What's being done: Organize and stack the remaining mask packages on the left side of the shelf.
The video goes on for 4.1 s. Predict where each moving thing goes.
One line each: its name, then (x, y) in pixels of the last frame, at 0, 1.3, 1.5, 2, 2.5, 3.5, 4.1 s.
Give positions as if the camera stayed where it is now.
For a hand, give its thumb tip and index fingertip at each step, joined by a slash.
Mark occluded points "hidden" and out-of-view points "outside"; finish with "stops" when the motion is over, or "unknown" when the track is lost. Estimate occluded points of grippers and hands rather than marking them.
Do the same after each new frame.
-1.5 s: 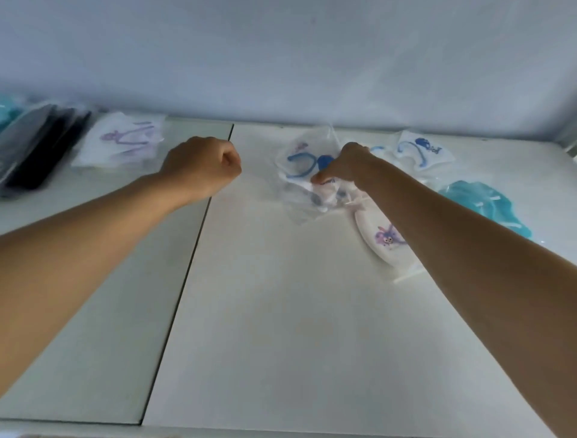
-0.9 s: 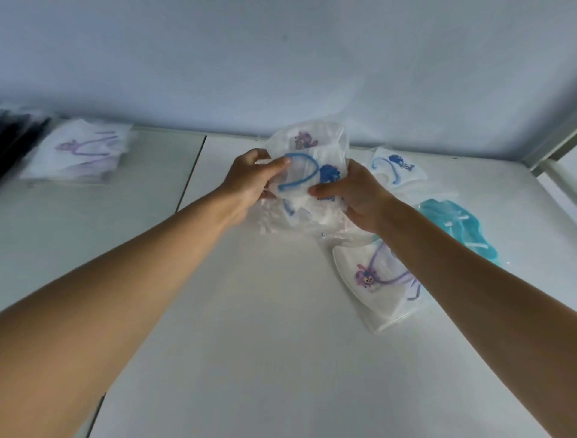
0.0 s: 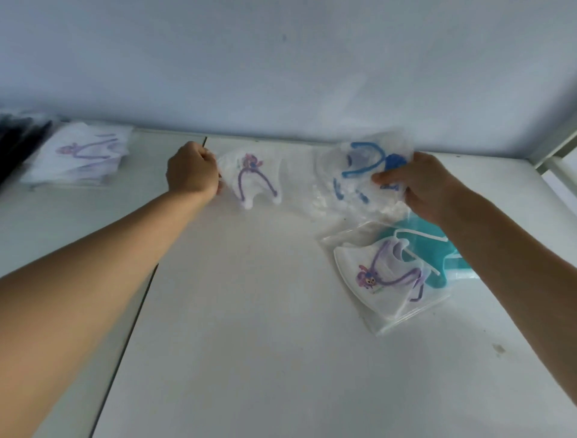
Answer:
bunch of wrapped white masks with blue print: (363, 176) (373, 172) (362, 170) (332, 187) (297, 177) (250, 173) (240, 178)
wrapped white mask with blue print: (400, 164) (400, 164) (400, 164) (400, 164) (400, 164) (367, 177) (346, 173)
wrapped white mask with purple print: (253, 178) (258, 208) stops
left hand: (204, 152)/(213, 157) (284, 168)/(284, 163) (289, 177)/(291, 163) (307, 94)/(326, 124) (298, 175)/(295, 165) (245, 167)/(239, 156) (239, 177)/(230, 164)
right hand: (371, 183)/(370, 162) (379, 186)/(374, 170) (373, 190)/(373, 170) (346, 192)/(344, 175) (349, 157)/(356, 148) (369, 171)/(361, 159) (345, 153)/(339, 147)

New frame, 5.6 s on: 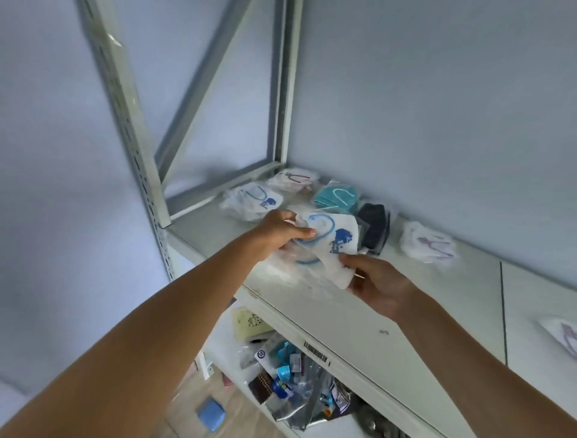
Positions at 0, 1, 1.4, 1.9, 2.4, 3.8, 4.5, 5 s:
bunch of wrapped white masks with blue print: (325, 242) (257, 197) stops
wrapped white mask with purple print: (561, 334) (561, 334) (561, 334) (561, 334) (574, 341) outside (435, 242) (431, 242)
wrapped white mask with purple print: outside outside outside outside outside outside (437, 238) (432, 240)
left hand: (316, 233)/(306, 226) (296, 160)/(294, 155) (451, 257)/(447, 245) outside (560, 327)/(544, 311) outside (427, 228)/(414, 217) (515, 250)/(517, 249)
right hand: (338, 260)/(338, 256) (342, 220)/(342, 221) (491, 292)/(494, 276) outside outside outside (453, 249)/(466, 243) outside

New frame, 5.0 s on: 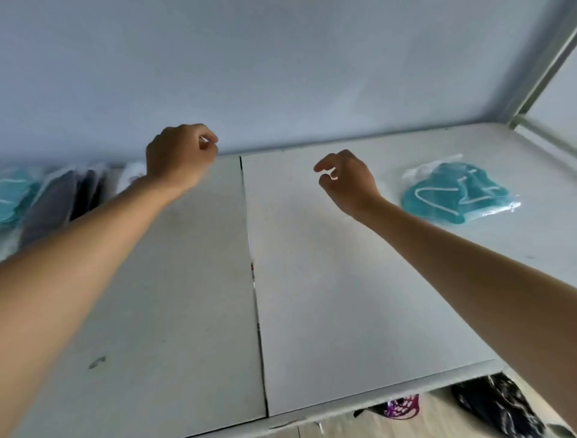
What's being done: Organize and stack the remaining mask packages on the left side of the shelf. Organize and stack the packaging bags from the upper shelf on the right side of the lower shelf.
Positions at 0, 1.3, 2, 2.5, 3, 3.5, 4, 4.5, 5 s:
bunch of wrapped teal masks: (455, 191) (432, 196) (60, 272) outside outside outside outside outside hidden
left hand: (208, 143)/(215, 139) (377, 228)/(359, 246) (14, 271)/(9, 262) outside outside outside unknown
right hand: (325, 175)/(314, 171) (460, 199)/(445, 192) (61, 278)/(83, 254) outside outside/(10, 156) (151, 257)/(158, 218) unknown

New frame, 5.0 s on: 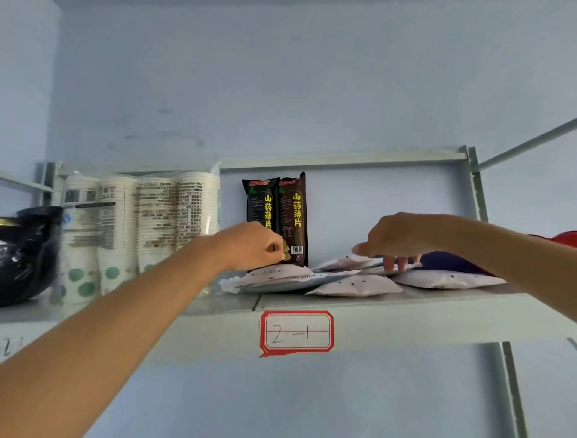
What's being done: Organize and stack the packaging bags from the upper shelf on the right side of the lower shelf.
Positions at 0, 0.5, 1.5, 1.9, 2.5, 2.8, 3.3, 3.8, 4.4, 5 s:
blue and white cartoon package: (279, 283) (301, 280) (311, 193) (272, 208) (271, 225) (269, 229) (278, 207) (328, 242) (315, 247) (302, 264)
blue and white cartoon package: hidden hidden (304, 259) (304, 259) (304, 259) (289, 264) (376, 177) (346, 210) (338, 207) (311, 222)
blue and white cartoon package: (388, 269) (388, 269) (388, 269) (388, 269) (388, 269) (388, 269) (388, 269) (388, 269) (388, 269) (379, 262)
left hand: (284, 254)/(277, 259) (307, 265)/(280, 272) (289, 209)/(289, 213) (263, 224)/(260, 222) (257, 239)/(255, 238) (254, 242)/(251, 240) (256, 225)/(261, 222) (279, 233)/(296, 228) (299, 225)/(293, 222) (296, 227)/(294, 226)
right hand: (351, 252)/(373, 264) (321, 277)/(349, 272) (350, 170)/(343, 175) (308, 254)/(315, 260) (288, 263)/(299, 274) (279, 275)/(285, 278) (409, 165)/(404, 169) (368, 215)/(361, 219) (378, 209)/(393, 232) (389, 262)/(394, 260)

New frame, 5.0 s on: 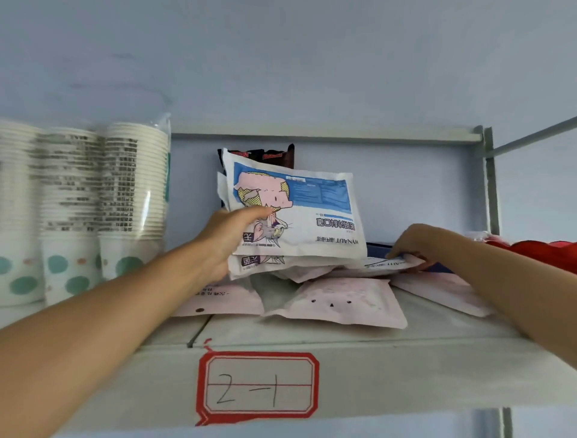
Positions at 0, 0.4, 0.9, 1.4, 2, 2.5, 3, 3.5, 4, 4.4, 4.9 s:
blue and white cartoon package: (279, 264) (275, 275) (291, 271) hidden hidden hidden (278, 274) (293, 274) (325, 225) (328, 238) (332, 156)
blue and white cartoon package: (290, 210) (293, 228) (280, 238) (330, 230) (327, 227) (315, 228) (282, 228) (315, 259) (355, 215) (368, 235) (399, 129)
blue and white cartoon package: (383, 266) (418, 215) (330, 230) (304, 305) (303, 297) (313, 299) (319, 250) (309, 240) (327, 213) (329, 231) (338, 149)
left hand: (274, 212)/(273, 211) (266, 228)/(261, 224) (241, 243)/(252, 249) (295, 267)/(268, 255) (268, 254)/(267, 255) (262, 255)/(264, 250) (249, 254)/(261, 249) (276, 221)/(272, 241) (284, 230)/(287, 210) (289, 225)/(286, 207) (283, 142)/(263, 133)
right hand: (390, 261)/(396, 259) (432, 179)/(431, 175) (398, 207)/(408, 202) (344, 188)/(346, 219) (320, 273)/(353, 281) (349, 281)/(351, 273) (389, 230)/(382, 228) (356, 258)/(366, 259) (376, 211)/(351, 220) (391, 254)/(354, 240) (400, 184)/(388, 170)

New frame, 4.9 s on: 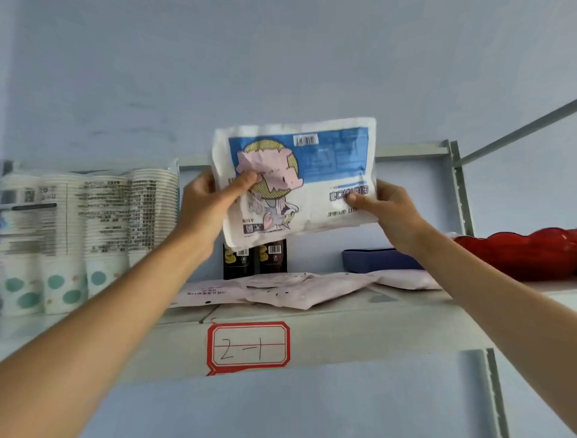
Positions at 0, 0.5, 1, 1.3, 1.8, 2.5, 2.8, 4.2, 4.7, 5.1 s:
blue and white cartoon package: (296, 184) outside outside outside outside outside outside outside stops
blue and white cartoon package: (296, 182) outside outside outside outside outside outside outside stops
blue and white cartoon package: (296, 181) outside outside outside outside outside outside outside stops
pink pouch: (408, 279) (408, 279) (408, 279) (408, 279) (408, 279) (408, 279) (408, 279) (408, 279) (408, 279) (421, 279)
left hand: (258, 179)/(246, 172) outside outside outside outside outside/(478, 435) outside/(481, 423) (571, 429)/outside (263, 259)/(244, 271) (256, 285)/(226, 279)
right hand: (344, 201)/(342, 190) outside outside outside outside outside outside outside (447, 257)/(483, 266) (415, 289)/(449, 273)

